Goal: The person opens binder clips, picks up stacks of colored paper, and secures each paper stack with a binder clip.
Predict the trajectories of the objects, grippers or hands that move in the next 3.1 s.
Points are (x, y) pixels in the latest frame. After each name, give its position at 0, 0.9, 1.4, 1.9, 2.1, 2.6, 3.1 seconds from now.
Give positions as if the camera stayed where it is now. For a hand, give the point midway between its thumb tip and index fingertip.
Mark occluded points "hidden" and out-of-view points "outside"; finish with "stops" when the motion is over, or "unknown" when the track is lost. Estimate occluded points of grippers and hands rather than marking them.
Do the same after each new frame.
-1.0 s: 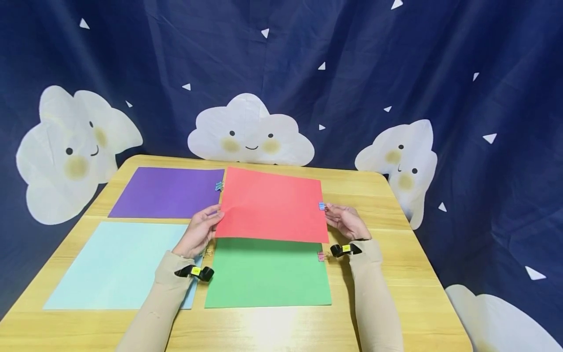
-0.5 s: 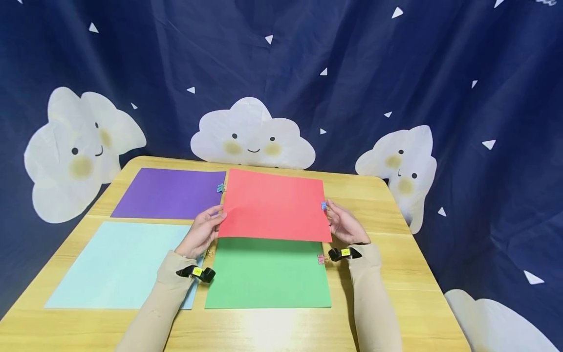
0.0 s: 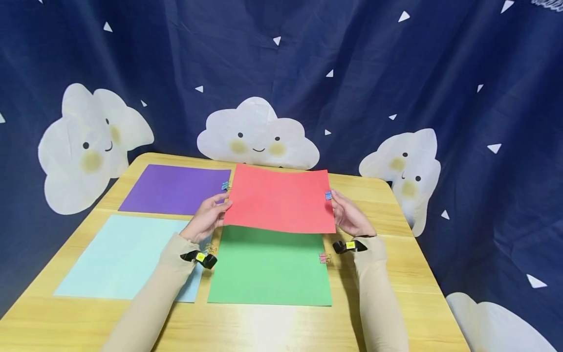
right hand: (328, 191) (314, 181) (313, 185) stops

